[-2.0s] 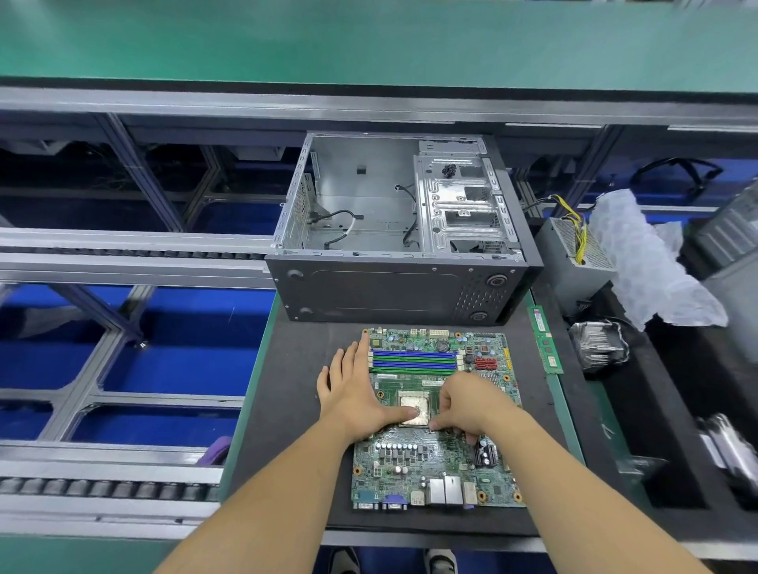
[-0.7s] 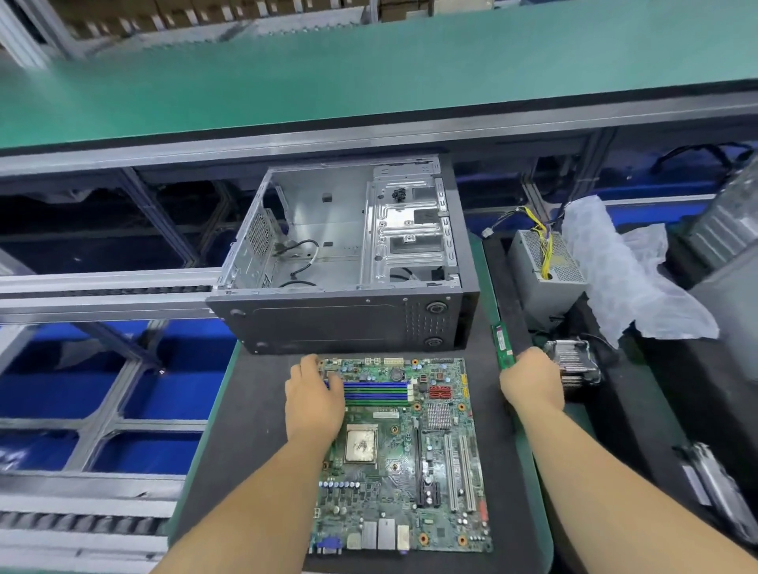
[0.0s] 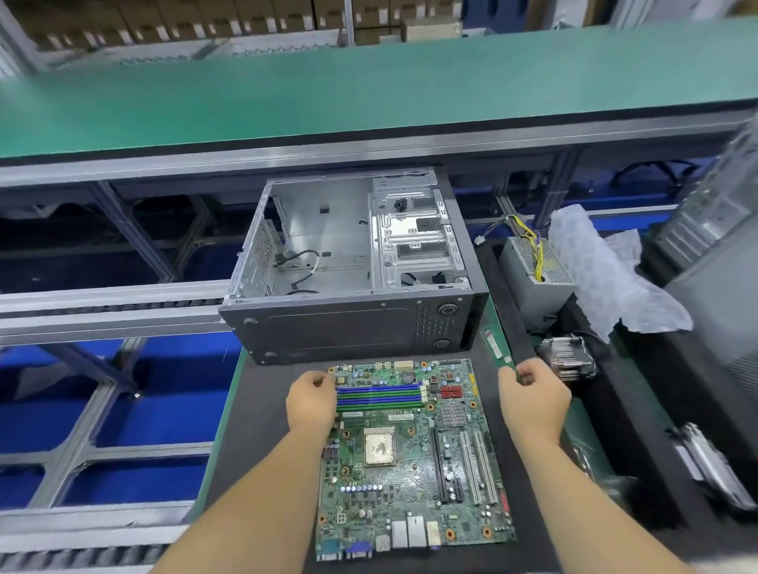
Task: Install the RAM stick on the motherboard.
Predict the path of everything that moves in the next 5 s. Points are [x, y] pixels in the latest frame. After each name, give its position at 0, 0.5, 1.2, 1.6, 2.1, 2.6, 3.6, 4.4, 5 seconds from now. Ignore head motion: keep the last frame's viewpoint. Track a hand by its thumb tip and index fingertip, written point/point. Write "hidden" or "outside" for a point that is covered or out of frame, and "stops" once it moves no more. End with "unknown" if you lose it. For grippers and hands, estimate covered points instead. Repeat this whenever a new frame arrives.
green RAM stick: [501, 357] [392, 370] [365, 378] [365, 379] [370, 380] [383, 384] stops
left hand: [324, 378]/[329, 379] [329, 376]/[332, 382] [333, 380]/[326, 404] [331, 382]/[324, 409] [331, 377]/[341, 372] [341, 386]/[348, 381] [338, 378]/[343, 388] stops
right hand: [508, 376]/[512, 386] [411, 382]/[407, 381] [396, 371]/[388, 366] [399, 374]/[391, 371] [400, 374]/[391, 372] [426, 384]/[416, 368] [423, 378]/[417, 379] stops

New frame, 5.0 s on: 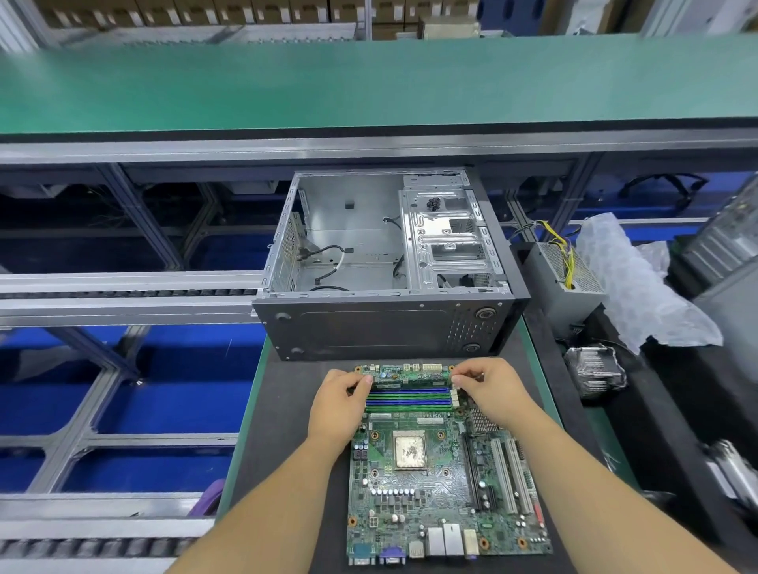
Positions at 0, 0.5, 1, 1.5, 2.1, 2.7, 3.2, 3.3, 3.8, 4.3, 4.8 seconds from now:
left hand: [366, 376]/[370, 388] [365, 375]/[370, 381] [366, 376]/[358, 380] [369, 375]/[358, 380] [377, 378]/[356, 374] [378, 378]/[355, 369] [396, 376]/[357, 368] [396, 376]/[357, 368] [395, 376]/[357, 366] [381, 379]/[350, 367] [377, 382]/[349, 364]
right hand: [454, 378]/[448, 382] [455, 375]/[449, 378] [452, 377]/[454, 393] [433, 377]/[463, 390] [412, 379]/[453, 394] [413, 380]/[451, 384] [402, 380]/[447, 377] [402, 381]/[447, 376] [401, 380]/[447, 381] [432, 383]/[473, 386] [430, 385]/[464, 390]

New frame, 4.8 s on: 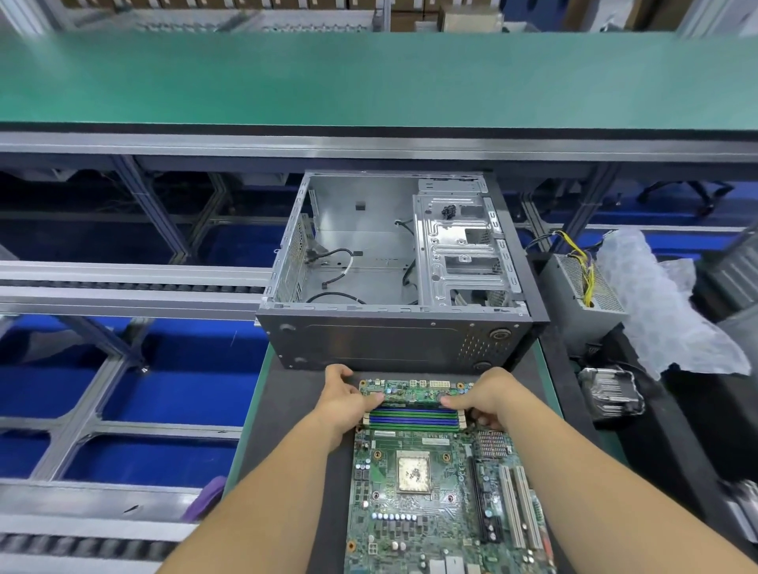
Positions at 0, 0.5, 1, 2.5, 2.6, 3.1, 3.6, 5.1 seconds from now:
green motherboard: [443, 482] [443, 482] [443, 482] [445, 480] [445, 478] [493, 495] [641, 484] [682, 457]
green RAM stick: [413, 405] [413, 404] [644, 401] stops
left hand: [382, 396]/[353, 374] [373, 392]/[358, 389] [366, 416]/[365, 408] [372, 424]/[358, 430] [371, 429]/[356, 430] [405, 432]/[398, 442] [552, 419]/[544, 426] [352, 307]/[347, 304]
right hand: [437, 403]/[472, 409] [445, 399]/[468, 410] [464, 420]/[465, 416] [491, 453]/[520, 431] [500, 459]/[521, 435] [544, 462]/[578, 441] [697, 463]/[727, 434] [399, 302]/[390, 282]

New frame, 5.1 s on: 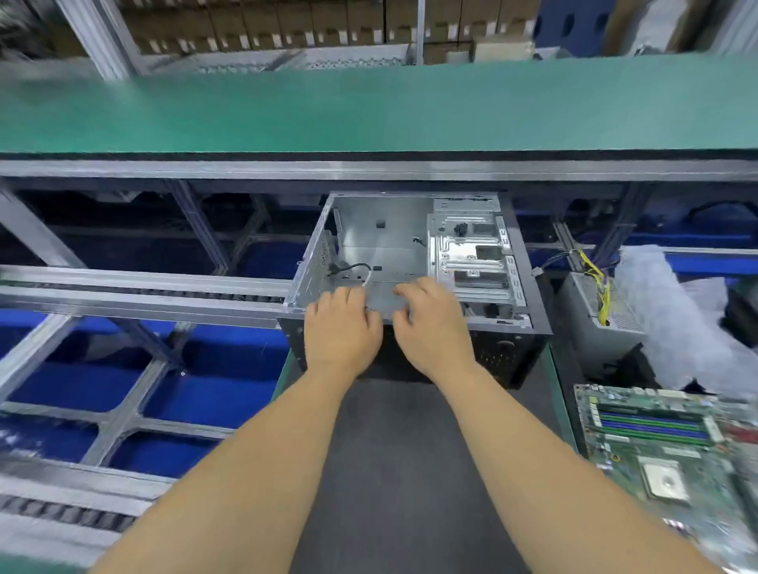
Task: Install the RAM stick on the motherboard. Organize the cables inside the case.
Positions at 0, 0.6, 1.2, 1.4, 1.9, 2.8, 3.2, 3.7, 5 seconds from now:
open metal computer case: [415, 286] [406, 310] [412, 356] [408, 356] [414, 364] [439, 373] stops
long black cable with green plug: hidden [445, 401] [445, 401] [445, 401] [445, 401] [470, 397] [471, 415] [480, 415] [462, 343]
short black cable with white end: [356, 265] [356, 265] [356, 265] [356, 265] [356, 265] [356, 265] [396, 442] [384, 437] [380, 439]
left hand: [362, 313]/[358, 311] [399, 351]/[392, 376] [402, 350]/[390, 364] [394, 380]/[379, 389] [423, 364]/[413, 380] [416, 385]/[424, 388] [422, 429]/[418, 428] [394, 391]/[383, 389] [425, 381]/[420, 376]
right hand: [404, 310]/[397, 292] [409, 336]/[430, 370] [502, 364]/[570, 350] [506, 374]/[570, 344] [528, 324]/[558, 318] [471, 363]/[465, 371] [480, 397]/[474, 410] [468, 391]/[465, 402] [447, 370]/[432, 368]

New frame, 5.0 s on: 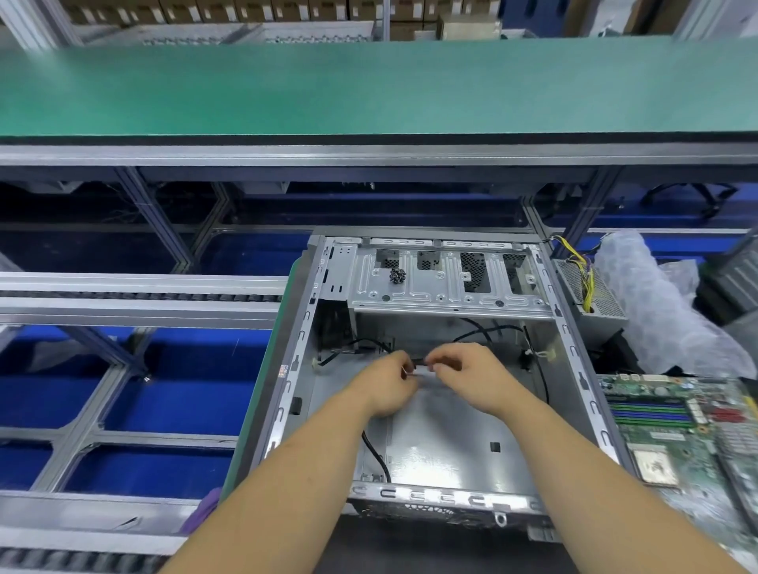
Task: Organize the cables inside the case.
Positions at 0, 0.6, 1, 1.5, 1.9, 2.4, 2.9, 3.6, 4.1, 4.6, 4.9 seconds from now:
long black cable with green plug: [456, 343] [461, 365] [441, 366] [407, 328] [400, 338] [433, 331] stops
short black cable with white end: [370, 445] [370, 442] [373, 443] [377, 453] [378, 455] [374, 447] [373, 444] [371, 448] [357, 456] [353, 466] [368, 452]
left hand: [414, 382]/[409, 376] [398, 368]/[392, 349] [403, 373]/[395, 360] [393, 369]/[387, 359] [390, 371]/[383, 359] [395, 370]/[391, 363] [390, 384]/[392, 382] [365, 404]/[362, 410] [333, 415]/[341, 409] [340, 430]/[340, 427] [406, 360]/[401, 352]
right hand: [438, 369]/[422, 368] [479, 353]/[517, 371] [438, 345]/[448, 355] [405, 316]/[401, 314] [393, 322]/[394, 327] [431, 374]/[442, 397] [501, 391]/[509, 389] [481, 412]/[490, 424] [474, 427]/[476, 442] [478, 437]/[491, 431] [465, 421]/[488, 420]

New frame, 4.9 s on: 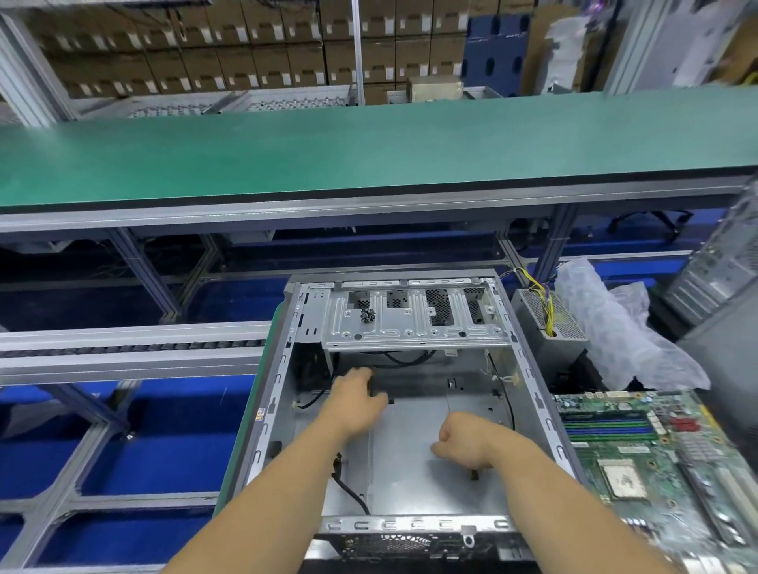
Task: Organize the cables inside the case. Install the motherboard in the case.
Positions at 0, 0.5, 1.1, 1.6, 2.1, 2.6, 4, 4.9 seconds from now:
green motherboard: [655, 480] [655, 480] [655, 480] [651, 490] [650, 489] [663, 473] [427, 400] [416, 439]
left hand: [383, 393]/[379, 385] [390, 403]/[382, 415] [653, 376]/[642, 367] [585, 437]/[547, 399] [583, 435]/[529, 409] [597, 420]/[577, 420] [331, 347]/[330, 352] unknown
right hand: [442, 449]/[461, 446] [423, 429]/[448, 439] [641, 392]/[656, 377] [666, 451]/[731, 438] [661, 457]/[733, 430] [683, 451]/[749, 428] [444, 380]/[491, 362] [434, 423]/[468, 410]

